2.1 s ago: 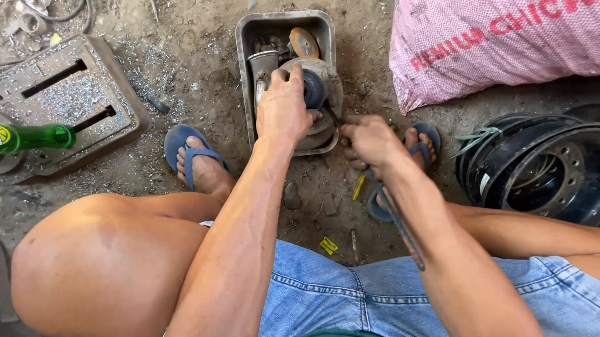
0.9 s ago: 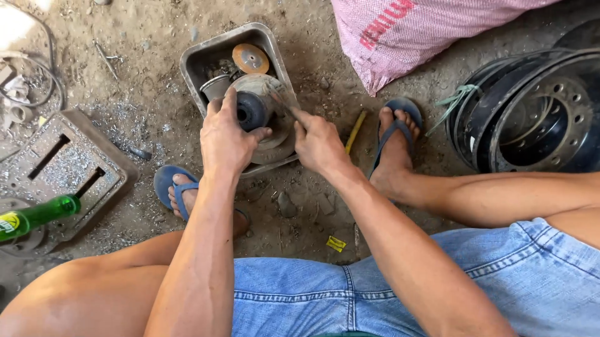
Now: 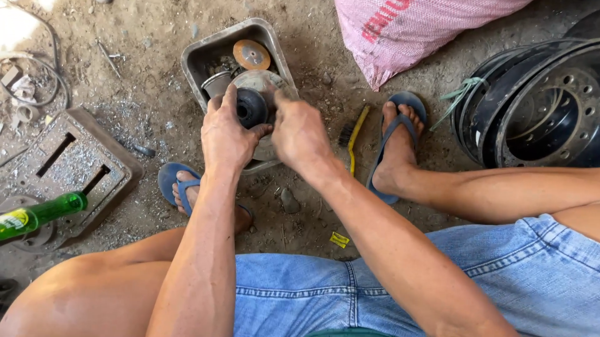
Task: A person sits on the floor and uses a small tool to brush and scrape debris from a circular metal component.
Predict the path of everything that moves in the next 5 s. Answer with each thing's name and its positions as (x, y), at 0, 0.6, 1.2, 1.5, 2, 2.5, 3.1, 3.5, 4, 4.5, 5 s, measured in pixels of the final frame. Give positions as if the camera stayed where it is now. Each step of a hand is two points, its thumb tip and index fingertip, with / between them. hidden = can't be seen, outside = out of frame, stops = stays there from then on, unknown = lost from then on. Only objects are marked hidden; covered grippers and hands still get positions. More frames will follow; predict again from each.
hacksaw blade: (271, 89) (277, 93) (281, 94) (300, 90) (357, 147) (364, 145) (340, 139) (351, 134) (378, 107) (377, 109) (366, 108)
left hand: (270, 130)/(230, 86) (269, 133)/(230, 88) (271, 133)/(228, 88) (270, 141)/(217, 98) (273, 130)/(222, 99) (275, 125)/(231, 96) stops
right hand: (285, 133)/(279, 111) (301, 114)/(296, 96) (303, 125)/(291, 104) (314, 108)/(307, 96) (298, 119)/(286, 101) (297, 123)/(284, 107) (279, 109)/(265, 96) (284, 106)/(270, 93) (300, 106)/(286, 101) (299, 109)/(289, 97) (286, 109)/(280, 96)

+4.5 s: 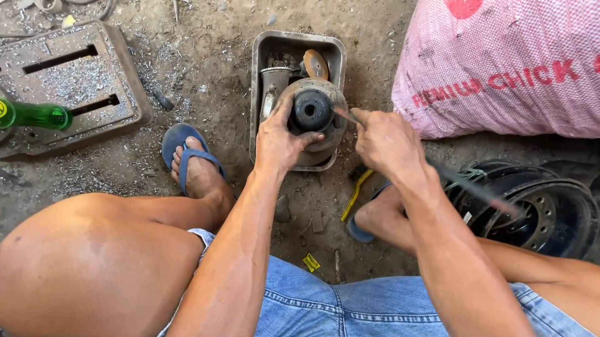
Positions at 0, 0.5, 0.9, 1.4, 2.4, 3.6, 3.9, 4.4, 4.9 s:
hacksaw blade: (427, 162) (418, 158) (425, 141) (446, 119) (424, 93) (404, 165) (397, 164) (399, 191) (406, 179)
right hand: (361, 133)/(351, 119) (349, 127)/(343, 114) (350, 120)/(339, 108) (358, 110)/(348, 93) (350, 104)/(341, 95) (351, 129)/(345, 110) (346, 125)/(338, 112) (342, 163)/(346, 136) (355, 138)/(352, 116)

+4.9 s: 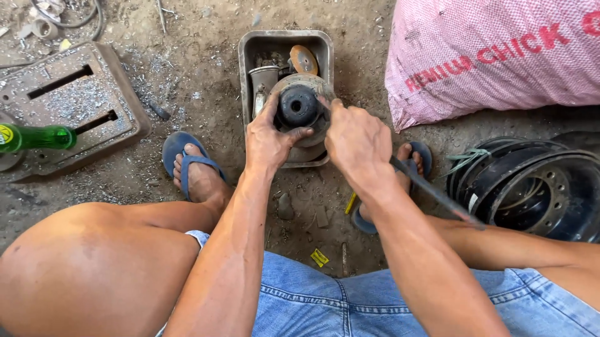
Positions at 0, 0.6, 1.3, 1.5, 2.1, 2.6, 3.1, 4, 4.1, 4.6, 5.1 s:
hacksaw blade: (400, 166) (388, 148) (388, 192) (400, 182) (377, 184) (420, 151) (431, 127) (410, 143) (412, 156) (409, 166) (393, 161)
left hand: (315, 131)/(279, 92) (314, 132)/(280, 92) (299, 134)/(278, 93) (300, 132)/(276, 90) (299, 130)/(272, 100) (305, 131)/(272, 101) (306, 131)/(273, 101) (306, 132)/(275, 103) (305, 134)/(275, 105) (306, 134)/(275, 105) (301, 131)/(273, 103)
right hand: (343, 129)/(340, 107) (327, 106)/(326, 98) (338, 151)/(334, 135) (332, 146)/(330, 144) (314, 146)/(315, 147) (361, 119)/(362, 117) (359, 104)/(358, 103) (342, 115)/(332, 105) (346, 125)/(336, 117) (344, 130)/(338, 118) (321, 141)/(318, 133)

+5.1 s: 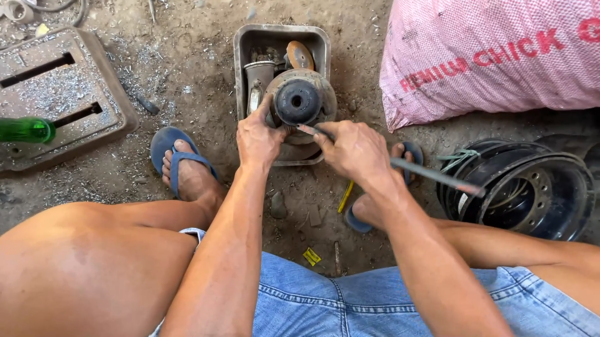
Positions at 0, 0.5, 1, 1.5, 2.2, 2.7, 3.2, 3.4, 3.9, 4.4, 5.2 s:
round metal turbo core with dark cap: (299, 103) (299, 102) (298, 104) (297, 106) (326, 82) (306, 89) (291, 115) (285, 116) (280, 115) stops
hacksaw blade: (391, 160) (408, 136) (354, 103) (358, 121) (369, 110) (355, 113) (341, 117) (336, 118) (320, 129) (326, 134) (284, 130)
left hand: (297, 129)/(269, 100) (300, 130)/(270, 100) (303, 130)/(267, 122) (264, 112)/(260, 104) (292, 54)/(294, 53) (287, 73)/(281, 93) (276, 99)/(265, 112) (255, 96)/(254, 107) (247, 94)/(250, 96) (234, 98)/(242, 104) (242, 103)/(245, 107)
right hand: (320, 139)/(316, 131) (333, 127)/(328, 121) (349, 103)/(348, 104) (343, 118)/(342, 114) (344, 115)/(340, 114) (364, 132)/(364, 141) (359, 120)/(364, 125) (342, 131)/(338, 124) (326, 140)/(317, 140) (331, 149)/(320, 134) (295, 146)/(284, 129)

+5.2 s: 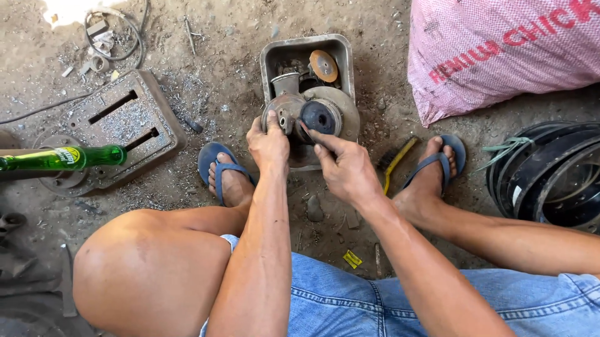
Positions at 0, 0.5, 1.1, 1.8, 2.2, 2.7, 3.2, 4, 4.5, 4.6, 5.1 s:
hacksaw blade: (308, 134) (347, 200) (357, 220) (321, 149) (317, 147) (320, 163) (361, 144) (325, 156) (311, 129) (317, 140) (348, 200)
left hand: (271, 113)/(275, 116) (271, 112)/(273, 116) (271, 112)/(275, 117) (270, 111)/(275, 116) (271, 112)/(274, 117) (274, 109)/(275, 115) (291, 111)/(288, 120) (278, 112)/(271, 118) (274, 111)/(270, 117) stops
right hand: (320, 148)/(308, 133) (325, 156)/(315, 145) (327, 157)/(315, 146) (336, 158)/(323, 145) (328, 157)/(316, 145) (329, 175)/(319, 161) (368, 152)/(357, 138) (332, 163)/(320, 150) (323, 143)/(312, 131) stops

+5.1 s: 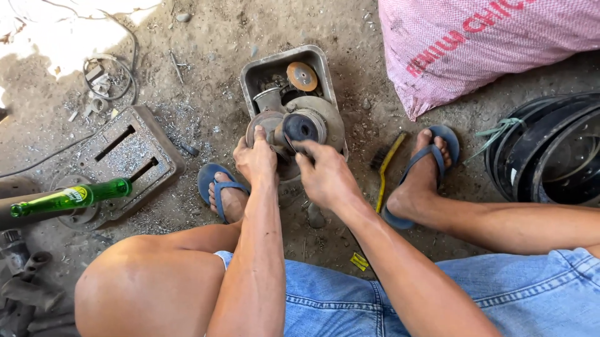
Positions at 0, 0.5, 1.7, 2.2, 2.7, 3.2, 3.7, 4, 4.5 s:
hacksaw blade: (332, 207) (340, 220) (374, 206) (311, 170) (293, 145) (334, 205) (332, 209) (336, 207) (380, 202)
left hand: (256, 131)/(256, 138) (256, 131)/(257, 138) (275, 124)/(263, 138) (261, 136)/(254, 146) (265, 131)/(260, 140) stops
right hand: (300, 158)/(293, 147) (306, 170)/(295, 160) (338, 146)/(331, 134) (315, 174)/(305, 163) (301, 155)/(291, 145) (304, 165)/(294, 158) (301, 147)/(292, 137) (301, 155)/(296, 147) (320, 167)/(307, 158)

